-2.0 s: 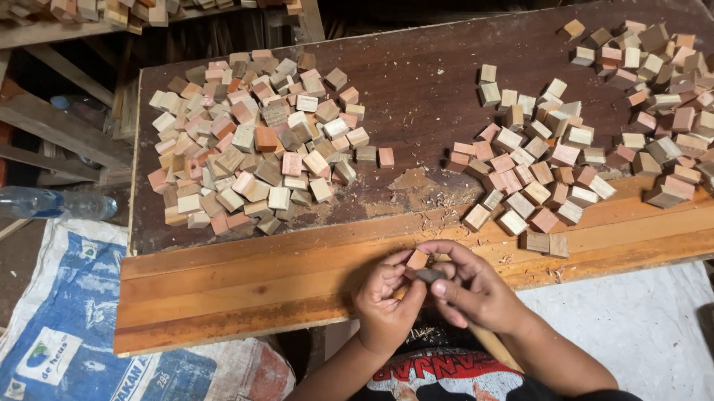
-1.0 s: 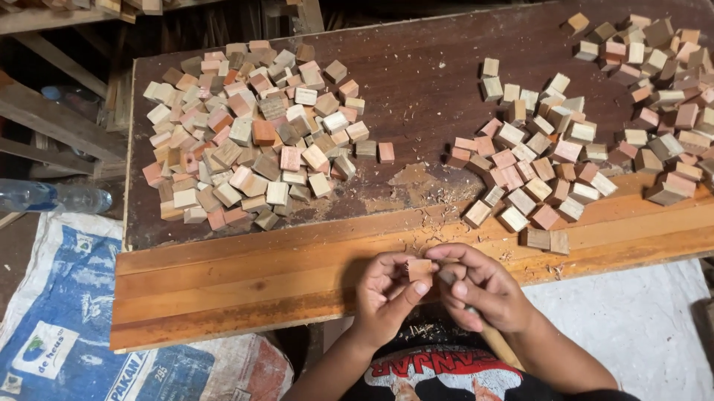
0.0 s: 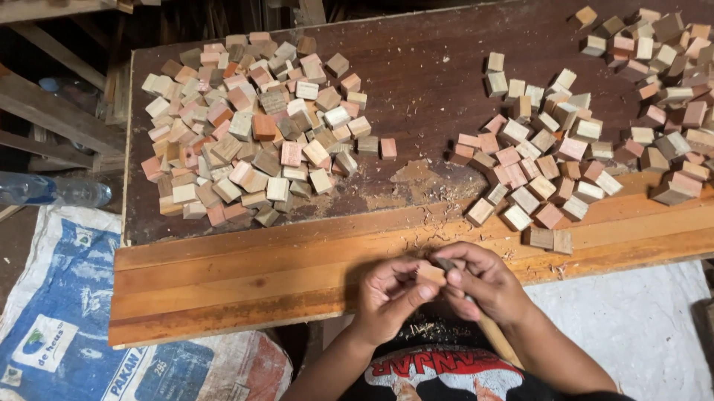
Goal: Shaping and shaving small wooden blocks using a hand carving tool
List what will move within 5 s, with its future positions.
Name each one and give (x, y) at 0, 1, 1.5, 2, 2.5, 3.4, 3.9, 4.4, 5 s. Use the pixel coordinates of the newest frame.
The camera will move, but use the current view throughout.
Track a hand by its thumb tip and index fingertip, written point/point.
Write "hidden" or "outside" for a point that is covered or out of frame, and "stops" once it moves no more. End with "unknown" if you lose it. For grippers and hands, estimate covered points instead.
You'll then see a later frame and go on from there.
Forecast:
small peach wooden block: (431, 274) (420, 259) (419, 269) (419, 266) (419, 269) (420, 273) (429, 295) (424, 264) (408, 262)
left hand: (427, 293)/(423, 266) (421, 279)/(411, 243) (418, 288)/(410, 262) (408, 280)/(411, 252) (422, 288)/(413, 258) (420, 290)/(412, 264) (426, 312)/(423, 285) (422, 283)/(415, 253) (390, 266)/(408, 245)
right hand: (452, 277)/(433, 260) (457, 279)/(435, 245) (439, 295)/(418, 260) (458, 277)/(438, 256) (442, 291)/(423, 258) (444, 295)/(423, 265) (457, 270)/(439, 250) (449, 286)/(428, 244) (451, 278)/(428, 248)

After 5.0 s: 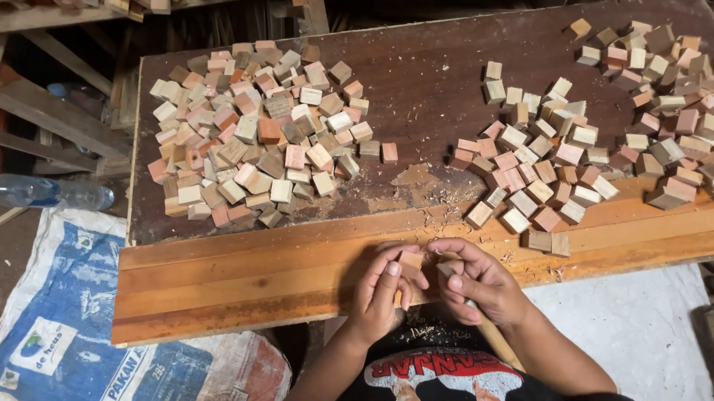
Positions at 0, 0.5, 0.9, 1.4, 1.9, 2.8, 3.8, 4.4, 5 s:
wood-handled carving knife: (482, 319) (477, 317) (507, 285) (519, 284) (550, 298) (510, 299) (491, 313) (483, 319) (484, 329)
small peach wooden block: (411, 263) (417, 267) (338, 167) hidden hidden hidden hidden hidden hidden
small reddish wooden block: (461, 158) (461, 158) (461, 158) (461, 158) (450, 182) (428, 229) (418, 257) (422, 257) (429, 262)
small pink wooden block: (467, 146) (467, 146) (467, 146) (467, 146) (461, 135) (467, 129) stops
left hand: (393, 266)/(411, 246) (404, 269)/(421, 250) (326, 163)/(326, 157) (417, 191)/(410, 151) (468, 176)/(453, 148) (431, 239)/(437, 211) (423, 268)/(421, 246) (423, 276)/(417, 250) (425, 277)/(425, 250)
right hand: (452, 278)/(430, 248) (448, 280)/(432, 258) (482, 227)/(470, 191) (501, 219)/(488, 188) (541, 243)/(530, 207) (488, 244)/(474, 216) (465, 262)/(447, 227) (446, 279)/(427, 246) (449, 285)/(430, 256)

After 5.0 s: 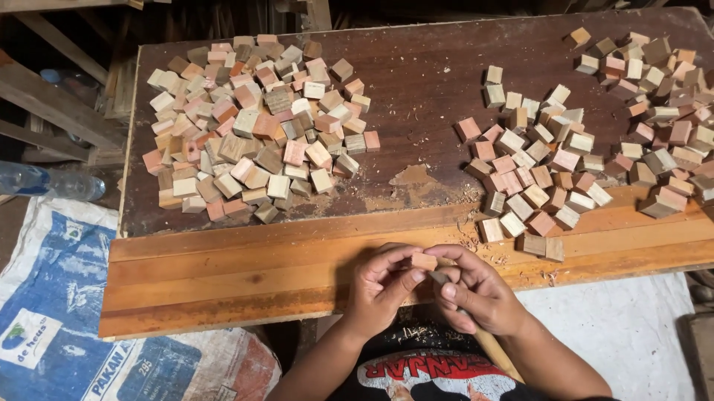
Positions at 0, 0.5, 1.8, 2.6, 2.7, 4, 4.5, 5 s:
wood-handled carving knife: (477, 330) (477, 330) (475, 328) (473, 328) (473, 329) (487, 321) (470, 329) (480, 314)
small reddish wooden block: (424, 262) (423, 266) (422, 277) (420, 267) (420, 270) (421, 268) (415, 258) (423, 272)
left hand: (420, 277)/(420, 250) (420, 282)/(421, 255) (424, 297)/(413, 270) (420, 286)/(418, 255) (422, 288)/(420, 257) (419, 279)/(410, 247) (420, 275)/(410, 247) (427, 284)/(420, 262)
right hand: (444, 286)/(425, 256) (445, 291)/(426, 261) (444, 288)/(427, 265) (442, 289)/(424, 259) (443, 291)/(426, 266) (462, 278)/(445, 247) (433, 287)/(421, 244) (448, 269)/(432, 246)

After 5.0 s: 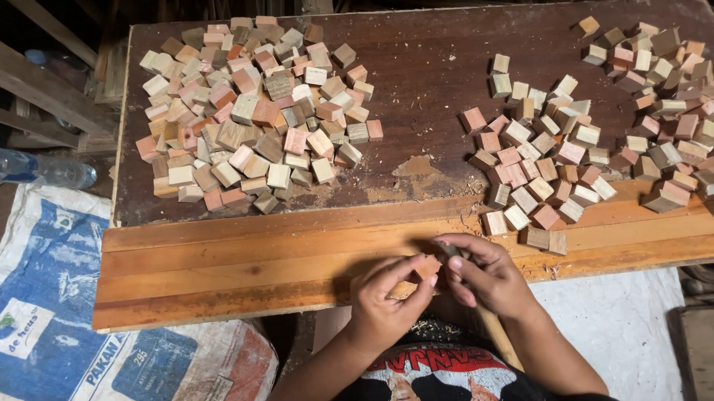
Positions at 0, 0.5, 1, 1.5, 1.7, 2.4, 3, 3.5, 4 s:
wood-handled carving knife: (483, 310) (477, 322) (491, 315) (477, 327) (483, 319) (490, 320) (482, 319) (488, 314) (478, 322)
left hand: (431, 280)/(424, 257) (424, 278)/(419, 248) (421, 278)/(422, 247) (427, 283)/(419, 252) (432, 289)/(426, 258) (412, 272)/(420, 244) (413, 272)/(418, 247) (424, 281)/(420, 244) (421, 272)/(416, 247)
right hand: (451, 264)/(436, 241) (446, 282)/(428, 254) (469, 270)/(452, 238) (445, 289)/(426, 248) (455, 281)/(436, 258) (462, 274)/(443, 238) (451, 279)/(431, 255) (462, 265)/(444, 238) (445, 283)/(430, 249)

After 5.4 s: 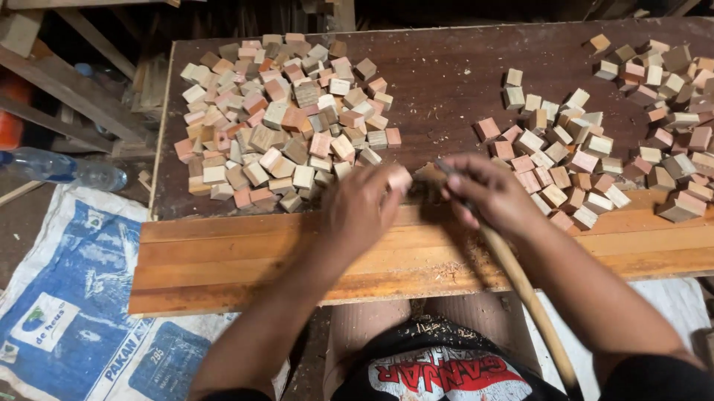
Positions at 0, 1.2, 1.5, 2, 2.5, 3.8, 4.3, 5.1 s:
wood-handled carving knife: (505, 258) (592, 289) (544, 293) (502, 307) (489, 320) (507, 318) (493, 322) (497, 325)
small pink wooden block: (486, 129) (431, 110) (435, 146) (446, 243) (450, 238) (465, 252) (454, 246) (454, 256)
left hand: (380, 188)/(377, 180) (430, 117)/(420, 100) (467, 188)/(470, 183) (449, 258)/(448, 238) (439, 263)/(436, 233) (459, 269)/(458, 247) (446, 268)/(440, 241) (445, 280)/(445, 253)
right hand: (461, 193)/(451, 187) (584, 232)/(565, 202) (535, 239)/(523, 209) (475, 256)/(457, 236) (451, 276)/(443, 236) (474, 270)/(459, 247) (462, 279)/(451, 243) (469, 289)/(454, 261)

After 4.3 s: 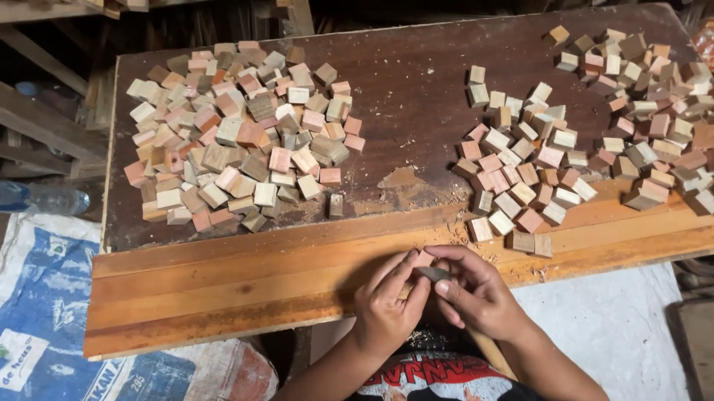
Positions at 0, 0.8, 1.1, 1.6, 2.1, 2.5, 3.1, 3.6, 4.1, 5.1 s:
wood-handled carving knife: (472, 331) (475, 334) (484, 329) (483, 324) (482, 329) (476, 330) (477, 333) (473, 334) (477, 328) (487, 325)
small pink wooden block: (423, 261) (423, 273) (432, 284) (426, 275) (404, 277) (411, 269) (425, 281) (422, 274) (406, 284) (408, 281)
left hand: (422, 276)/(414, 249) (421, 290)/(420, 261) (428, 296)/(427, 272) (421, 286)/(424, 257) (422, 295)/(419, 255) (409, 286)/(412, 244) (426, 298)/(426, 267) (422, 294)/(421, 263) (424, 287)/(425, 258) (412, 294)/(413, 265)
right hand: (439, 287)/(426, 250) (446, 297)/(430, 269) (459, 290)/(442, 270) (456, 280)/(440, 265) (455, 289)/(435, 264) (451, 293)/(431, 262) (446, 292)/(428, 271) (438, 296)/(423, 262) (448, 288)/(429, 267) (460, 280)/(443, 276)

